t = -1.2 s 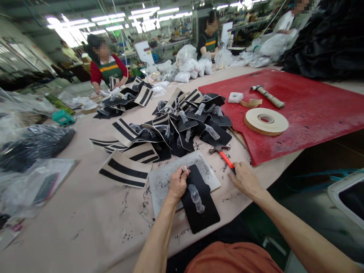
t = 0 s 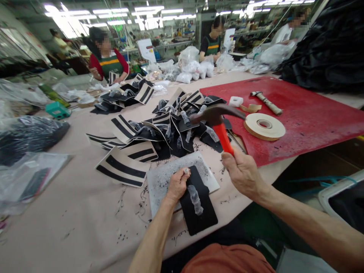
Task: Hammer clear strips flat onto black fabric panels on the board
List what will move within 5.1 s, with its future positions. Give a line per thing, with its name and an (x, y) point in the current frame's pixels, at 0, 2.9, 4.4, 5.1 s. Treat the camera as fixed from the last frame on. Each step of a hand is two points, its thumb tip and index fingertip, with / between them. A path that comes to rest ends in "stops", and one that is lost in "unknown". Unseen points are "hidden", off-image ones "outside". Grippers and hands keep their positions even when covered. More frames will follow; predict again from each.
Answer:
orange and black claw hammer: (229, 150) (224, 172) stops
small white-wrapped punch tool: (187, 173) hidden (171, 172) (179, 172)
black panel with wrapped handle and striped back: (122, 168) (111, 170) (191, 197) (191, 197)
left hand: (188, 175)/(191, 173) (164, 181)/(172, 183) (173, 171)/(172, 169) (180, 171)/(181, 169)
right hand: (220, 162)/(222, 168) (119, 170)/(120, 174) (194, 193)/(185, 187) (192, 192)/(184, 187)

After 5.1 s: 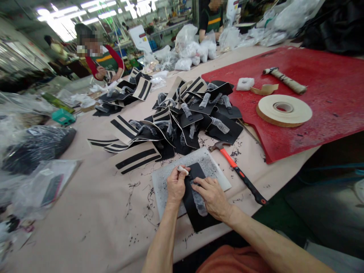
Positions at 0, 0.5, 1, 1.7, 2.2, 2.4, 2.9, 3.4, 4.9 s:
orange and black claw hammer: (235, 168) (236, 166) (222, 164) (240, 145) (237, 165) (243, 167) stops
small white-wrapped punch tool: (183, 171) (186, 171) (188, 171) (188, 170) (188, 172) (187, 171) (172, 158) (162, 178) (184, 174)
black panel with wrapped handle and striped back: (199, 197) (200, 198) (200, 198) (200, 198) (200, 198) (200, 198) (200, 200) (201, 202) (201, 207)
left hand: (185, 170)/(186, 168) (188, 171)/(190, 168) (190, 173)/(192, 171) (189, 173)/(192, 171) (190, 174)/(193, 172) (190, 173)/(191, 171) (180, 157)/(177, 157) (165, 175)/(165, 176) (185, 175)/(187, 173)
right hand: (200, 192)/(191, 187) (235, 170)/(234, 166) (218, 171)/(223, 175) (229, 155)/(227, 161) (233, 165)/(236, 168) (216, 179)/(210, 168) (198, 196)/(191, 195) (197, 195)/(202, 181) (191, 203)/(192, 188)

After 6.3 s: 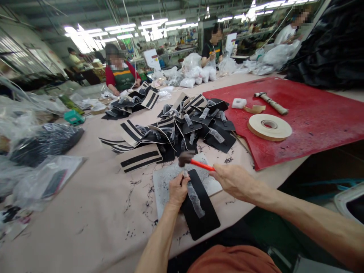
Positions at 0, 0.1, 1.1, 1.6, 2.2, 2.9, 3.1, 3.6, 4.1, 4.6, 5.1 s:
orange and black claw hammer: (212, 169) (221, 153) (229, 170) stops
small white-wrapped punch tool: (185, 174) (185, 174) (185, 175) (157, 180) (160, 183) (159, 185) (160, 182) (173, 182) (166, 176) (179, 171) (182, 171)
black panel with wrapped handle and striped back: (197, 203) (197, 203) (198, 202) (192, 178) hidden hidden hidden hidden hidden hidden hidden
black panel with wrapped handle and striped back: (140, 158) (140, 158) (140, 158) (140, 158) (138, 157) (159, 155) (189, 182) (190, 195) (194, 199) (199, 203) (198, 201)
left hand: (187, 176)/(189, 176) (187, 177)/(189, 175) (188, 176)/(188, 175) (162, 176)/(163, 180) (165, 181)/(168, 185) (165, 181)/(165, 186) (165, 181)/(165, 184) (176, 182)/(174, 179) (169, 175)/(168, 174) (180, 169)/(181, 168) (183, 171)/(186, 170)
right hand: (210, 172)/(215, 175) (216, 159)/(216, 164) (193, 194)/(188, 191) (203, 158)/(199, 159) (150, 165)/(152, 159) (173, 160)/(174, 163) (205, 204)/(200, 204) (198, 208)/(193, 199) (196, 191)/(187, 192) (196, 188)/(188, 191) (197, 192)/(188, 192)

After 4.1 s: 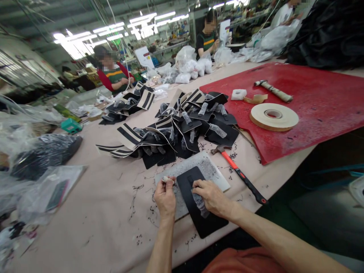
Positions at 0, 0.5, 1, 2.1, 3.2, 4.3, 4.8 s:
orange and black claw hammer: (235, 168) (235, 168) (235, 168) (238, 172) (220, 172) (241, 167) (241, 167)
small white-wrapped punch tool: (168, 180) (181, 173) (185, 173) (189, 174) (191, 175) (189, 175) (168, 164)
left hand: (171, 179)/(170, 178) (183, 171)/(183, 170) (186, 173)/(188, 172) (192, 175)/(193, 173) (193, 177)/(196, 176) (193, 174)/(193, 172) (175, 163)/(170, 163)
right hand: (201, 193)/(192, 195) (201, 189)/(193, 194) (202, 194)/(193, 195) (230, 169)/(231, 172) (215, 170)/(221, 173) (199, 196)/(194, 195) (200, 195)/(191, 192)

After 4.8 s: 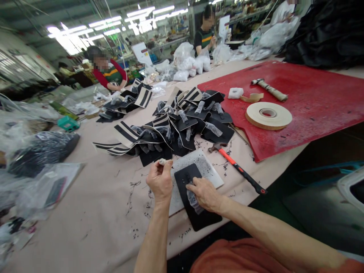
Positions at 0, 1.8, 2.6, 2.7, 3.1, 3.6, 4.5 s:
small white-wrapped punch tool: (163, 162) (161, 186) (168, 186) (165, 185) (164, 186) (162, 186) (159, 185)
black panel with wrapped handle and striped back: (197, 197) hidden (217, 176) (212, 179) (190, 193) (188, 194) (198, 189)
left hand: (170, 161)/(165, 161) (163, 183)/(161, 184) (169, 183)/(168, 182) (166, 183)/(165, 182) (166, 183)/(164, 183) (166, 182)/(167, 182) (160, 181)/(159, 182)

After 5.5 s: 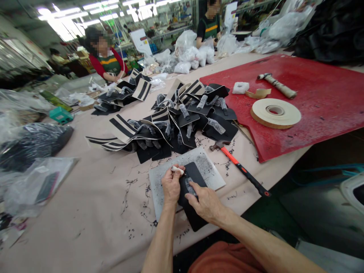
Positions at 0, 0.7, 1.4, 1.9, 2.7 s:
orange and black claw hammer: (238, 165) (240, 165) (224, 159) (214, 173) (238, 164)
small white-wrapped punch tool: (177, 170) (182, 169) stops
left hand: (179, 169)/(178, 166) (184, 170)/(186, 166) (185, 171)/(188, 168) (186, 172)/(189, 171) (186, 173)/(188, 166)
right hand: (188, 194)/(189, 182) (232, 165)/(234, 161) (218, 161)/(222, 168) (212, 169)/(218, 173) (234, 164)/(236, 166)

